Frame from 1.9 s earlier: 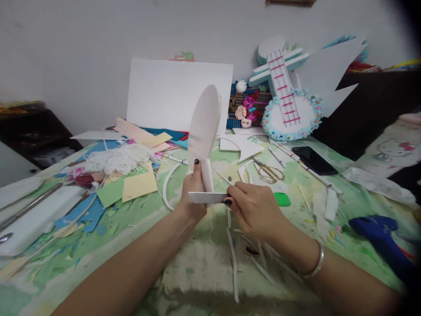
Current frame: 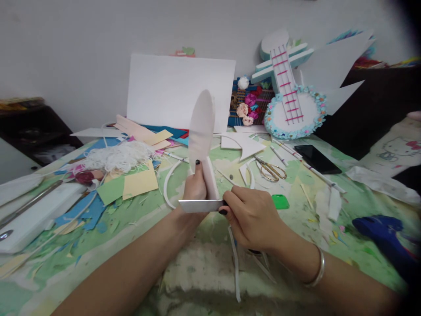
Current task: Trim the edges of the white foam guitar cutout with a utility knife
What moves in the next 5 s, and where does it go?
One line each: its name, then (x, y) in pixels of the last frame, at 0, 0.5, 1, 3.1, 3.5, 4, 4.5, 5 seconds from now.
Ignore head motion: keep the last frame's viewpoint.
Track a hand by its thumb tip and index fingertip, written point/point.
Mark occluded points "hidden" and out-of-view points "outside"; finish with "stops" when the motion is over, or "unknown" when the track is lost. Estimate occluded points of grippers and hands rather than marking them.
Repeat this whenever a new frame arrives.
white foam guitar cutout: hidden hidden (202, 138) (209, 135) (216, 138) (217, 138) (221, 137) (223, 138)
green and black utility knife: (233, 205) (235, 203) (240, 199) (243, 192) (241, 194) (243, 190) stops
right hand: (223, 207)/(227, 210) (225, 203)/(229, 207) (229, 199)/(233, 203) (234, 190)/(235, 194) (230, 193)/(231, 197) (235, 188)/(235, 193) (234, 189)/(235, 193) (235, 186)/(237, 192)

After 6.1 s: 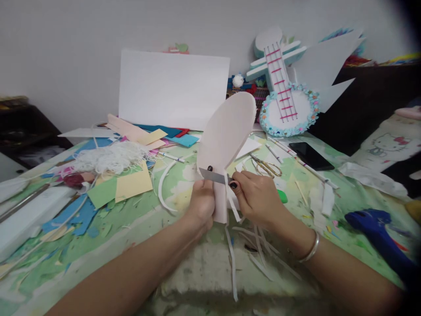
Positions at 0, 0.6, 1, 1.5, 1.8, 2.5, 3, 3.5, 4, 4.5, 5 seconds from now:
white foam guitar cutout: (224, 140) (225, 141) (224, 138) (226, 140) (226, 141) (242, 154) (249, 137) (220, 140) (210, 155) stops
green and black utility knife: (241, 184) (244, 181) (245, 180) (246, 179) (245, 178) (289, 159) (299, 162) (270, 183) stops
left hand: (221, 171)/(221, 181) (212, 170)/(218, 186) (215, 165)/(214, 186) (219, 173)/(223, 188) (223, 180)/(224, 190) (232, 197)/(221, 196) (194, 159)/(206, 157) (196, 147)/(193, 150) (180, 139)/(176, 124) (186, 141)/(183, 133) (186, 142)/(184, 135)
right hand: (232, 182)/(234, 188) (236, 178)/(239, 187) (237, 176)/(240, 184) (238, 176)/(240, 183) (237, 177)/(239, 183) (268, 144)/(277, 131) (284, 142)/(298, 143) (254, 163)/(265, 159) (256, 157)/(261, 152) (253, 161)/(261, 156) (254, 161)/(261, 157)

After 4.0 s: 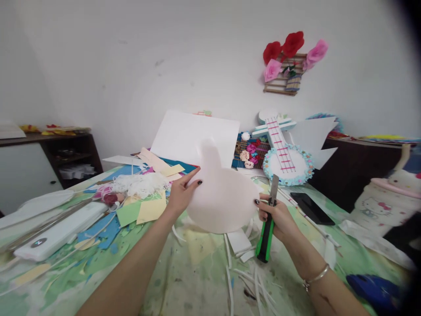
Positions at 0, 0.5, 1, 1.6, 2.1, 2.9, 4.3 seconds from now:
green and black utility knife: (268, 222) (267, 224) (267, 223) (268, 224) (269, 220) (269, 219) (262, 181)
left hand: (201, 180)/(199, 168) (205, 183)/(202, 175) (205, 183)/(203, 177) (204, 182)/(203, 178) (203, 180)/(205, 180) (221, 154)/(215, 147) (225, 159)/(226, 138)
right hand: (255, 202)/(260, 198) (254, 205)/(260, 201) (254, 205)/(260, 202) (254, 204)/(260, 202) (256, 202)/(264, 199) (254, 199)/(260, 198) (248, 165)/(248, 136)

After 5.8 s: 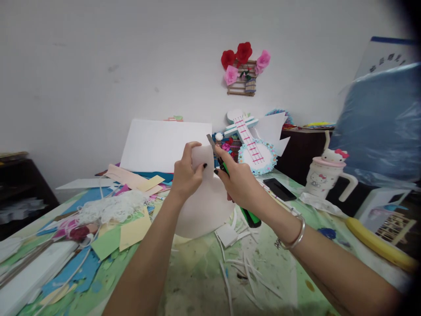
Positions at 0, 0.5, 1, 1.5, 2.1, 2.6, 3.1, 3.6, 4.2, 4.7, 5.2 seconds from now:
green and black utility knife: (233, 182) (234, 183) (231, 181) (232, 187) (232, 196) (232, 204) (231, 208) (232, 208) (234, 185) (232, 178) (237, 181)
left hand: (202, 165)/(201, 147) (202, 166)/(202, 147) (203, 166)/(203, 147) (204, 167)/(203, 147) (204, 166)/(203, 147) (203, 166)/(202, 147) (202, 167)/(202, 147) (202, 166)/(200, 147) (212, 174)/(199, 139) stops
right hand: (220, 170)/(216, 147) (221, 171)/(216, 150) (218, 169)/(215, 151) (219, 177)/(215, 158) (221, 184)/(216, 164) (221, 191)/(216, 170) (221, 198)/(216, 177) (224, 197)/(220, 176) (223, 174)/(234, 156) (225, 170)/(235, 154) (226, 177)/(231, 159)

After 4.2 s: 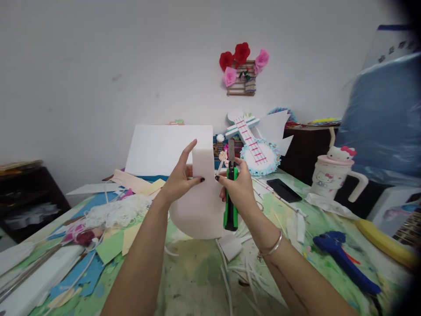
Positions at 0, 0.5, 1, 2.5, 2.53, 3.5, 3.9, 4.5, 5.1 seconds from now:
white foam guitar cutout: (202, 201) (201, 201) (202, 201) (201, 195) (201, 195) (203, 210) (197, 214) (192, 200) (192, 199)
green and black utility knife: (232, 188) (230, 181) (235, 184) (230, 183) (230, 183) (226, 189) (229, 176) (224, 184) (218, 182)
left hand: (208, 177)/(195, 142) (207, 178)/(195, 143) (207, 178)/(193, 142) (200, 180)/(203, 181) (200, 181)/(203, 181) (204, 168)/(194, 164) (191, 161)/(188, 161) (193, 159)/(191, 160) (194, 159)/(191, 159)
right hand: (220, 176)/(231, 158) (222, 173)/(233, 156) (224, 180)/(229, 161) (221, 177)/(225, 167) (221, 178)/(225, 168) (210, 193)/(213, 176) (217, 175)/(219, 168) (213, 172)/(209, 167) (210, 168)/(202, 148)

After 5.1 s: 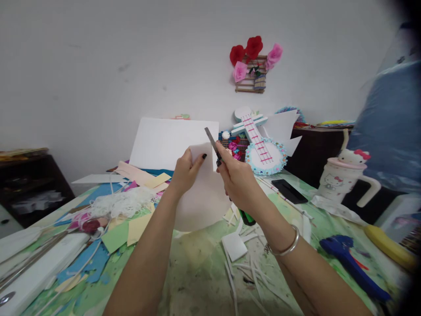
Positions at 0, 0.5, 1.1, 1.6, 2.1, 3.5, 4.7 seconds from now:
green and black utility knife: (230, 178) (229, 177) (228, 179) (227, 177) (228, 179) (229, 196) (229, 195)
right hand: (222, 164)/(214, 143) (221, 163)/(214, 150) (222, 166)/(215, 151) (220, 164)/(215, 149) (222, 168)/(217, 151) (224, 184)/(218, 165) (223, 182)/(217, 164)

